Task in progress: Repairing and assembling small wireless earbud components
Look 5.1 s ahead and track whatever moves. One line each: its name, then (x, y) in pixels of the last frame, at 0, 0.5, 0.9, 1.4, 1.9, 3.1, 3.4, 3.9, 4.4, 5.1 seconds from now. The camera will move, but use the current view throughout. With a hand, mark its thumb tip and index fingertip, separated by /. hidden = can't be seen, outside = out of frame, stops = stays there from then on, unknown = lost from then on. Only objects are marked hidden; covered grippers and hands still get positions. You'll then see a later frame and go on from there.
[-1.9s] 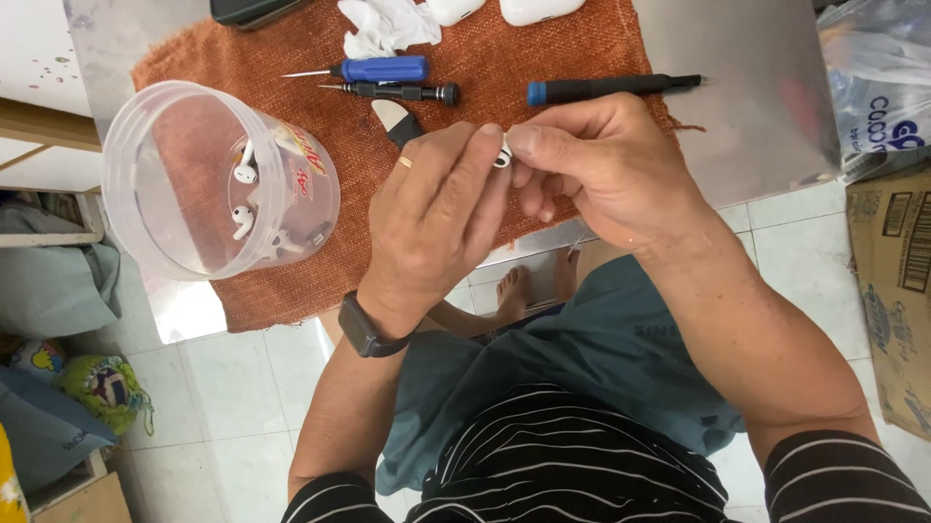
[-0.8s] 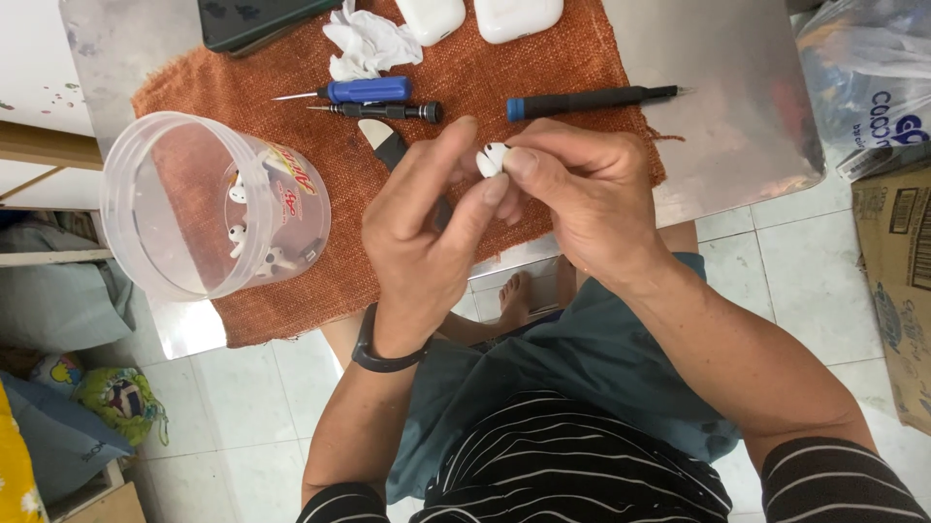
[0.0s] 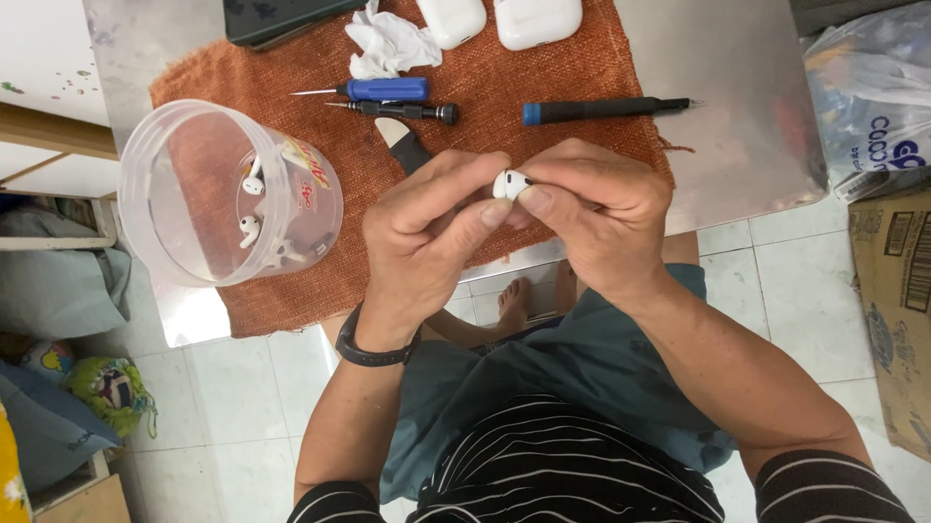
white earbud front cap: (502, 186) (495, 172) (487, 162) (476, 161) (473, 158) (477, 258) (467, 345) (449, 522) (409, 499) outside
white earbud body with stem: (516, 183) (511, 170) (503, 161) (489, 163) (496, 155) (622, 205) (599, 268) (549, 471) (468, 477) (460, 494)
left hand: (505, 208)/(506, 160) (489, 194)/(498, 142) (476, 180)/(493, 141) (467, 177)/(480, 141) (467, 174)/(474, 142) (451, 278)/(480, 217) (446, 363)/(466, 309) outside/(439, 498) (398, 521)/(400, 471) outside
right hand: (516, 193)/(509, 177) (514, 176)/(504, 173) (508, 164)/(502, 172) (495, 166)/(479, 176) (513, 153)/(493, 192) (635, 210)/(601, 223) (608, 273)/(573, 283) (561, 468)/(520, 492) (487, 495)/(466, 477) (477, 504)/(458, 500)

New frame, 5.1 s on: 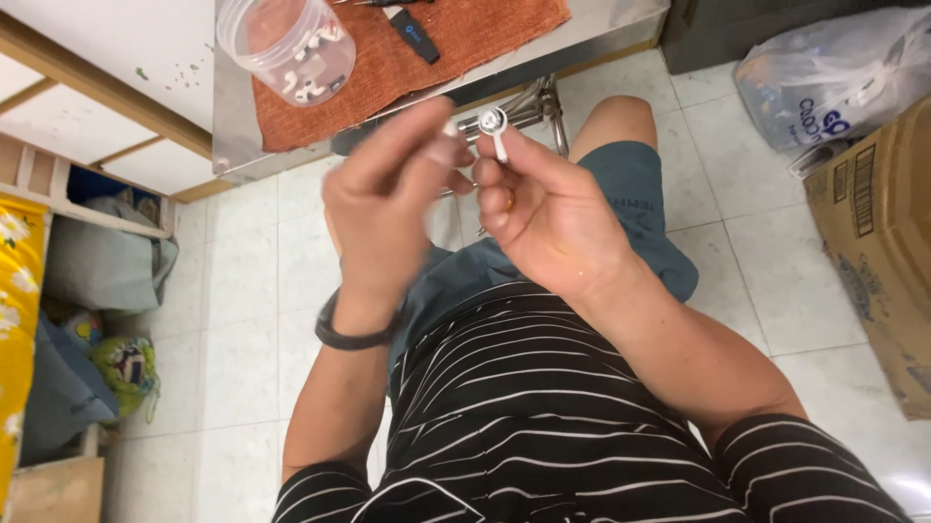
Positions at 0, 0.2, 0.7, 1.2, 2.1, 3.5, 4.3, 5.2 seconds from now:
white earbud front cap: (449, 131) (467, 131) (522, 133) (547, 156) (539, 183) (535, 208) hidden (569, 229)
white earbud body with stem: (493, 125) (497, 150) (578, 221) (608, 224) (606, 200) (619, 204) (606, 192) (605, 194)
left hand: (448, 144)/(446, 106) (444, 155)/(461, 130) (512, 139)/(540, 118) (535, 171)/(556, 133) (522, 185)/(547, 153) (517, 212)/(545, 180) (526, 187)/(548, 178) (569, 237)/(585, 216)
right hand: (506, 134)/(484, 145) (509, 157)/(496, 177) (570, 233)/(573, 253) (596, 236)/(597, 260) (616, 205)/(584, 222) (632, 211)/(596, 226) (622, 200)/(582, 209) (622, 198)/(589, 206)

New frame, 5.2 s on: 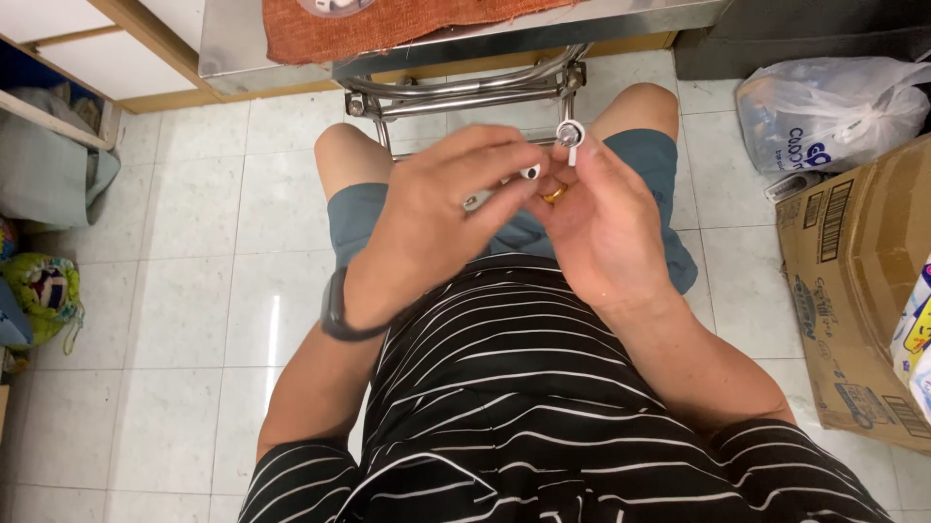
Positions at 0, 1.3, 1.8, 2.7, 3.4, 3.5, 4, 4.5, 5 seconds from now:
white earbud front cap: (531, 171) (547, 168) (542, 186) (547, 207) (547, 183) (545, 183) (539, 185) (522, 173) (505, 160)
white earbud body with stem: (570, 137) (556, 161) (554, 179) (557, 200) (561, 178) (559, 178) (553, 180) (535, 174) (522, 172)
left hand: (534, 180)/(543, 156) (552, 186)/(547, 161) (546, 201)/(543, 168) (546, 224)/(550, 183) (535, 196)/(543, 162) (535, 195)/(541, 160) (533, 196)/(534, 163) (519, 181)/(523, 156) (495, 162)/(507, 141)
right hand: (587, 138)/(557, 151) (571, 170)/(546, 164) (557, 194)/(566, 163) (562, 207)/(569, 188) (567, 186)/(563, 163) (563, 187)/(562, 164) (559, 190)/(553, 164) (547, 179)/(527, 172) (528, 162)/(508, 164)

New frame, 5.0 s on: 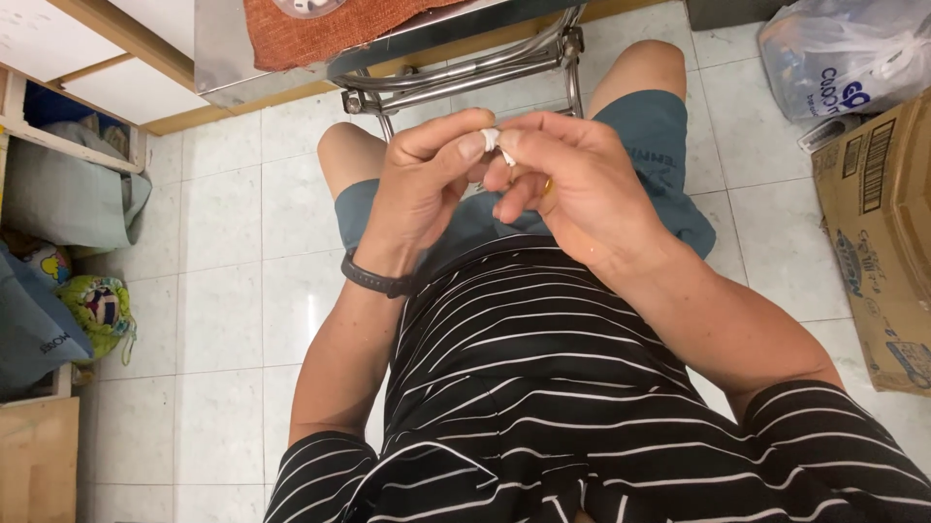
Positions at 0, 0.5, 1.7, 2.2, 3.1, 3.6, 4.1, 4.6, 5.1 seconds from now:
white earbud front cap: (487, 139) (471, 136) (472, 147) (463, 147) (460, 136) (451, 159) (488, 166) (496, 169) (457, 173)
white earbud body with stem: (503, 150) (485, 138) (499, 146) (498, 145) (499, 155) (507, 143) (519, 131) (519, 130) (505, 157)
left hand: (476, 143)/(488, 119) (465, 124)/(477, 121) (480, 174)/(487, 117) (476, 171)/(477, 119) (478, 151)/(463, 106) (469, 161)/(460, 128) (485, 163)/(489, 145) (503, 164)/(502, 152) (473, 182)/(468, 144)
right hand: (507, 138)/(489, 143) (506, 143)/(476, 129) (493, 145)/(496, 150) (499, 151)/(500, 148) (489, 151)/(488, 157) (510, 150)/(505, 144) (512, 147)/(500, 141) (516, 148)/(503, 170) (521, 162)/(504, 160)

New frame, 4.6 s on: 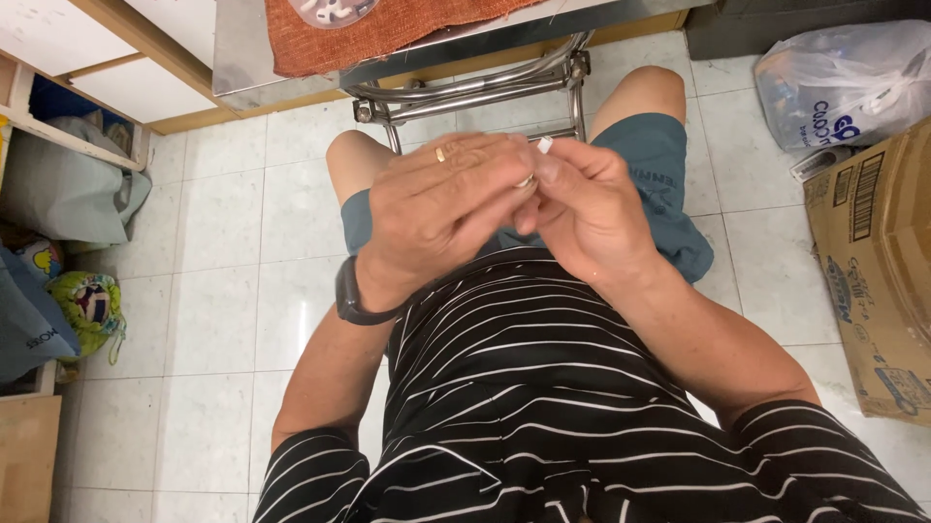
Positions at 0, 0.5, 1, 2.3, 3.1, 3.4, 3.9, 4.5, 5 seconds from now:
white earbud front cap: (524, 182) (487, 184) (511, 203) (502, 189) (498, 193) (502, 187) (509, 181) (517, 186) (509, 173)
white earbud body with stem: (543, 147) (529, 172) (536, 170) (526, 182) (520, 183) (528, 170) (536, 151) (541, 158) (528, 159)
left hand: (530, 177)/(531, 166) (501, 194)/(500, 157) (515, 217)/(527, 174) (501, 192)/(507, 177) (503, 202)/(505, 183) (505, 197)/(510, 177) (511, 188)/(513, 175) (523, 194)/(519, 167) (510, 174)/(516, 154)
right hand: (538, 163)/(524, 184) (546, 177)/(527, 174) (533, 190)/(520, 178) (513, 190)/(517, 174) (512, 188)/(515, 182) (520, 181)/(516, 179) (524, 165)/(524, 165) (530, 175)/(527, 175) (527, 171)/(519, 158)

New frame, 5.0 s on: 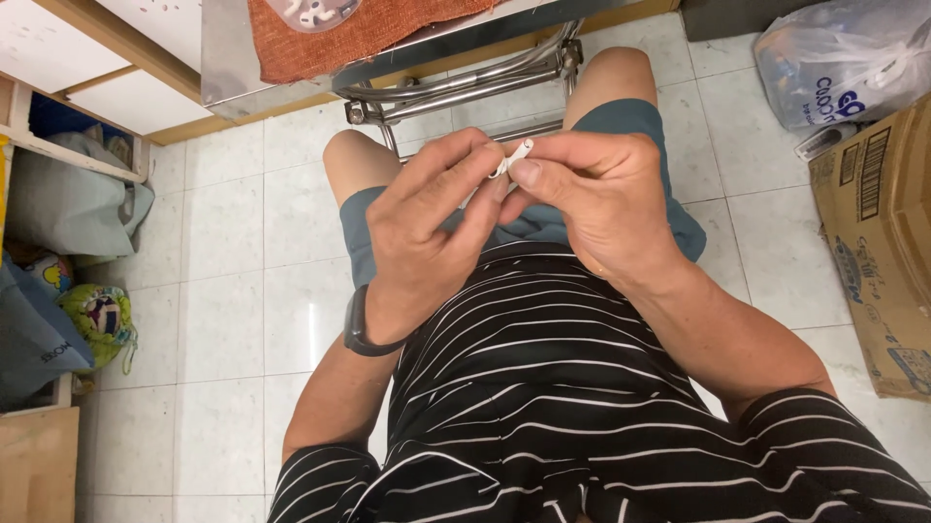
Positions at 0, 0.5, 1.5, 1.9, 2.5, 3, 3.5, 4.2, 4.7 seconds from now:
white earbud body with stem: (515, 155) (522, 149) (525, 153) (528, 156) (526, 143) (519, 155) (527, 156) (503, 163) (500, 167)
left hand: (496, 172)/(502, 152) (503, 181)/(504, 159) (504, 178)/(501, 157) (506, 189)/(506, 172) (501, 188)/(499, 153) (512, 192)/(493, 166) (502, 178)/(500, 153) (502, 178)/(500, 156) (505, 180)/(501, 140)
right hand: (515, 168)/(506, 155) (511, 163)/(509, 160) (518, 167)/(512, 156) (521, 173)/(515, 165) (523, 157)/(507, 158) (518, 172)/(509, 178) (510, 169)/(531, 194) (510, 169)/(512, 193) (506, 169)/(507, 163)

